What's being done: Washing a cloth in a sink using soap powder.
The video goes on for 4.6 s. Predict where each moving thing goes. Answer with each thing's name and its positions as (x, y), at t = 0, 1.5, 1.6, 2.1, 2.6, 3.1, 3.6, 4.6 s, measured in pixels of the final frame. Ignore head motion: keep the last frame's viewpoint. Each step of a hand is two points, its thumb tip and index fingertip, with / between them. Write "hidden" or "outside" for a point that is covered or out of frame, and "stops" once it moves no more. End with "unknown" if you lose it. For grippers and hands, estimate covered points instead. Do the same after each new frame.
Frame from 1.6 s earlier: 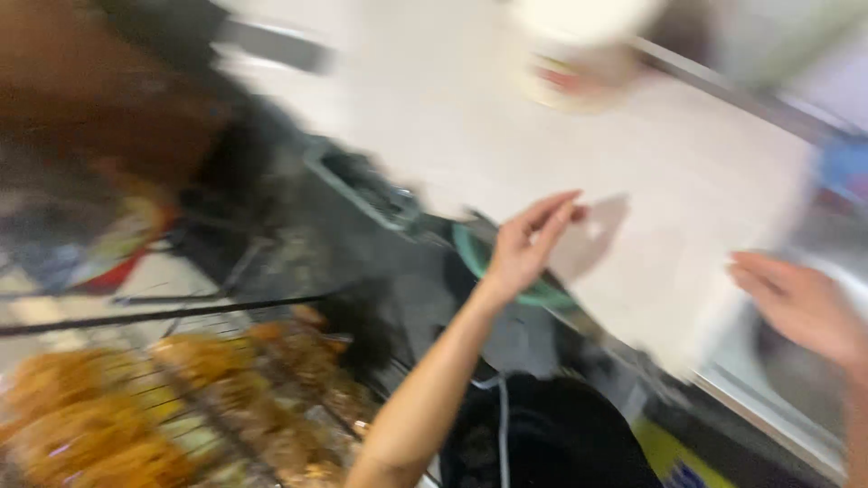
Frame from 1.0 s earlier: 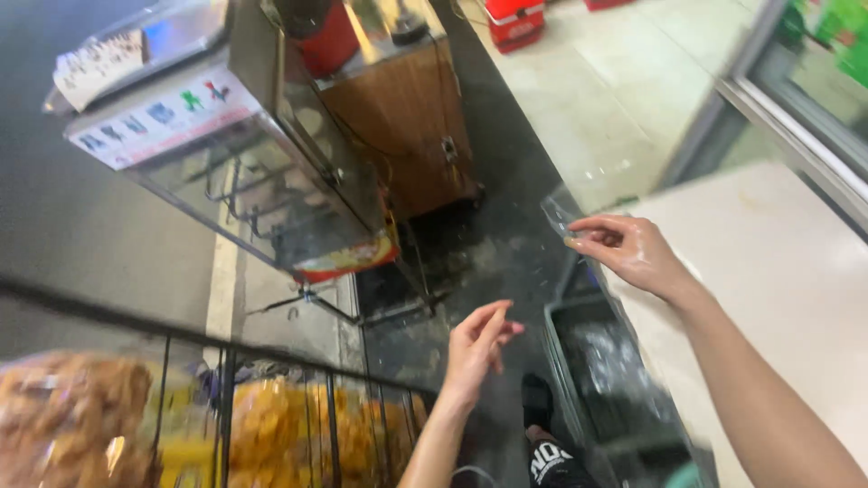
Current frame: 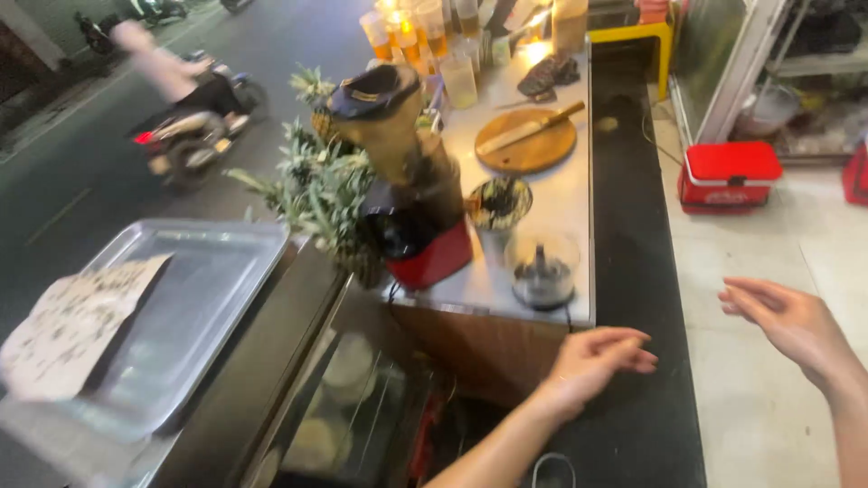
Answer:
checkered cloth with pink stripe: (548, 76) (558, 54) (555, 55) (599, 11) (669, 161) (768, 455) outside hidden
left hand: (632, 341)/(645, 339) (607, 88)/(593, 97) (614, 90)/(600, 99) (609, 38)/(576, 37) (688, 120)/(666, 140) outside outside unknown
right hand: (736, 292)/(730, 284) (567, 73)/(558, 62) (558, 62)/(554, 58) outside (650, 98)/(632, 128) (680, 375)/(713, 420) outside unknown

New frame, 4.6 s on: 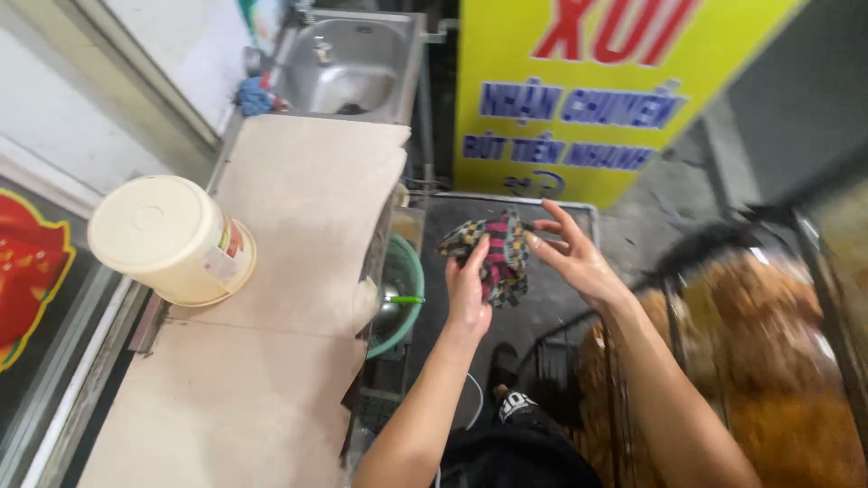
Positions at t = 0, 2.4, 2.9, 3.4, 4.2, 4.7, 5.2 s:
checkered cloth with pink stripe: (494, 258) (346, 15) (346, 15) (346, 15) (348, 76) (325, 107) (336, 83)
dark plaid cloth: hidden (344, 104) (344, 104) (344, 104) (344, 104) (334, 119) (328, 98)
left hand: (481, 240)/(481, 231) (257, 32)/(241, 45) (258, 32)/(250, 44) (283, 45)/(278, 56) (323, 86)/(302, 89) stops

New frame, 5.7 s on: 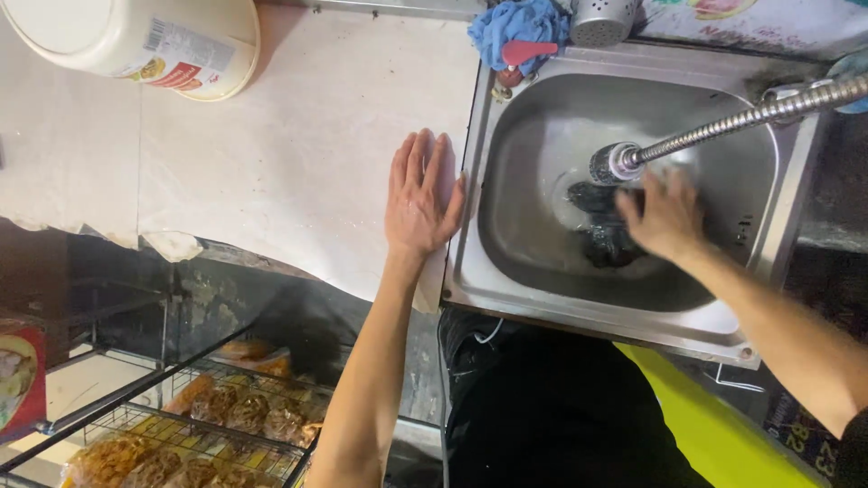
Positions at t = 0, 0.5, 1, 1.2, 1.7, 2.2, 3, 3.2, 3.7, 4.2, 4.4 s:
checkered cloth with pink stripe: (613, 224) (555, 161) (551, 164) (609, 236) (556, 214) (551, 138) (572, 229) (548, 222) (553, 133) (581, 212) (606, 229)
dark plaid cloth: hidden hidden hidden hidden hidden hidden hidden hidden hidden (535, 215) (567, 233)
right hand: (615, 208)/(622, 193) (547, 170)/(560, 147) (550, 155)/(566, 159) (600, 208)/(614, 186) (569, 185)/(591, 193) (528, 160)/(533, 137) (576, 252)/(581, 219) (555, 185)/(565, 171) (537, 168)/(543, 144) (625, 169)/(623, 168) (652, 216)/(663, 199)

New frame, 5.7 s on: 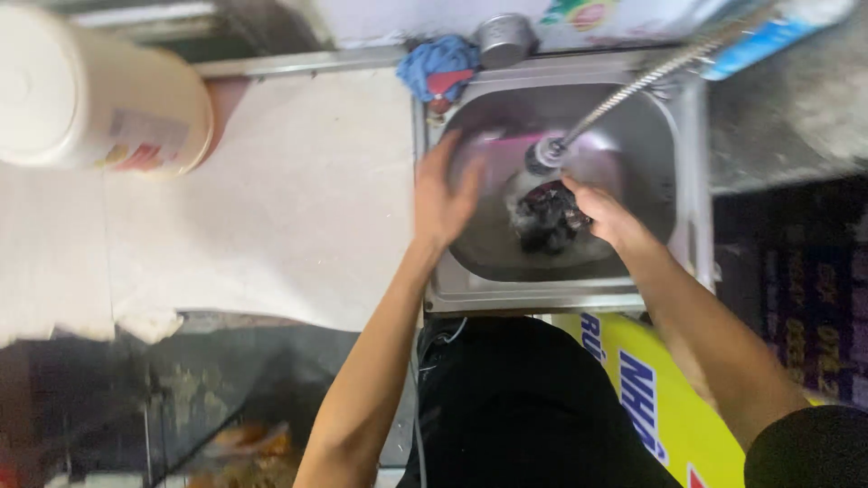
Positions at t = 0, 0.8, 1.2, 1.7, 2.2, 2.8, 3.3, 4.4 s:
checkered cloth with pink stripe: (551, 214) (595, 124) (581, 151) stops
dark plaid cloth: hidden (565, 224) (557, 239) (562, 168) (578, 169) (555, 142) (529, 186) (533, 194)
flexible metal faucet spout: (637, 84) (575, 44) (632, 42) stops
left hand: (482, 171)/(457, 137) (551, 83)/(551, 62) (531, 162)/(521, 125) (509, 152)/(514, 160) (559, 190)/(547, 169) (512, 99)/(510, 100) (503, 250)/(503, 246) (482, 175)/(516, 185)
right hand: (566, 171)/(556, 182) (624, 126)/(629, 114) (540, 231)/(545, 216) (567, 178)/(552, 152) (579, 158)/(591, 113) (579, 128)/(596, 122) (575, 248)/(554, 226) (545, 163)/(534, 180)

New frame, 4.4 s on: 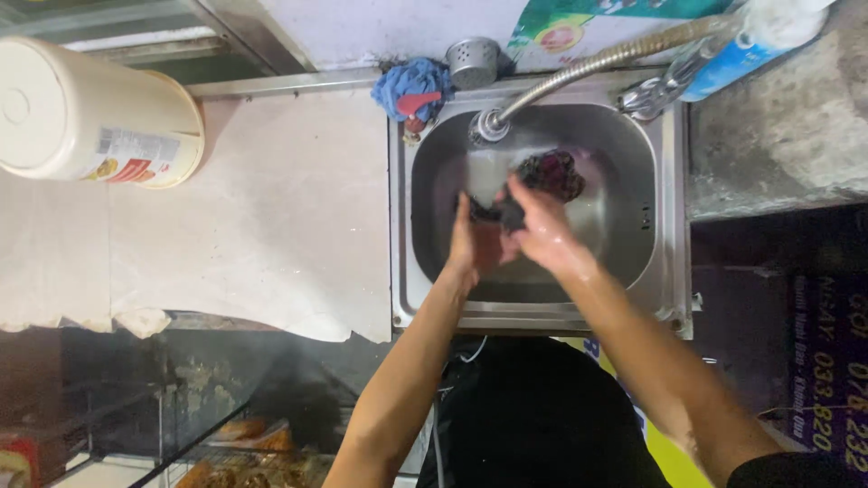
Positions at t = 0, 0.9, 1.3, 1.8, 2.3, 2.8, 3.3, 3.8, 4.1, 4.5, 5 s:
dark plaid cloth: (496, 213) (492, 199) (496, 212) (503, 219) (460, 201) (465, 186) (480, 188) (464, 171) (472, 206) (478, 219) (511, 185)
left hand: (457, 191)/(494, 201) (483, 193)/(502, 191) (481, 200)/(496, 196) (522, 203)/(518, 204) (488, 222)/(480, 216) (479, 191)/(492, 192) (498, 189)/(515, 188) (446, 187)/(475, 179) (458, 201)/(482, 198) (467, 189)/(482, 186) (490, 189)/(507, 185)
right hand: (516, 181)/(505, 198) (489, 202)/(495, 214) (498, 198)/(502, 215) (507, 185)/(491, 191) (494, 206)/(476, 175) (484, 200)/(492, 211) (486, 183)/(490, 201) (488, 185)/(483, 154) (482, 200)/(488, 192) (464, 240)/(468, 224) (499, 172)/(500, 188)

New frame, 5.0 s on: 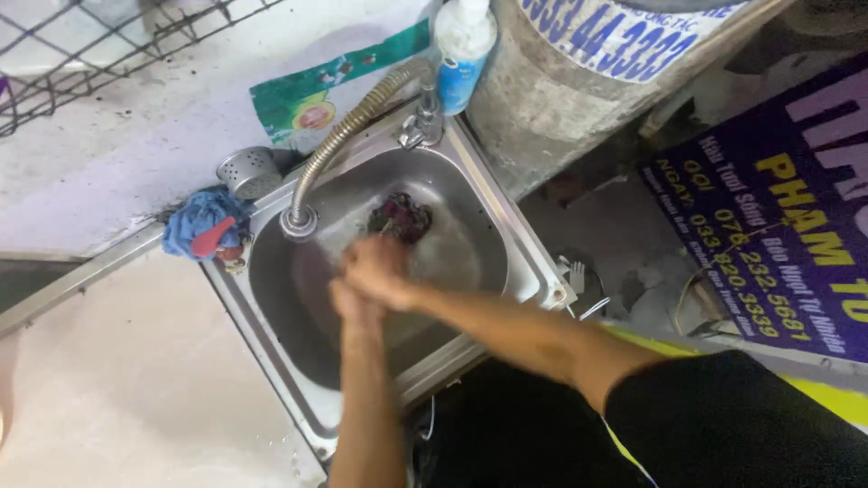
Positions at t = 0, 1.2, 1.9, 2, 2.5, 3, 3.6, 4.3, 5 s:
dark plaid cloth: (361, 264) (396, 228) (391, 234) (388, 234) (387, 235) (385, 230) (345, 253) (364, 287) (341, 265)
left hand: (356, 265)/(370, 252) (306, 294)/(354, 247) (366, 351)/(411, 282) (355, 344)/(400, 279) (326, 340)/(381, 282) (303, 310)/(351, 276) (313, 286)/(311, 285) (331, 290)/(354, 275) (336, 259)/(344, 234)
right hand: (340, 262)/(352, 273) (377, 236)/(381, 227) (377, 241)/(380, 231) (378, 239)/(380, 229) (376, 241)/(378, 229) (383, 255)/(369, 245) (356, 240)/(344, 210) (345, 260)/(345, 268) (342, 266)/(333, 244)

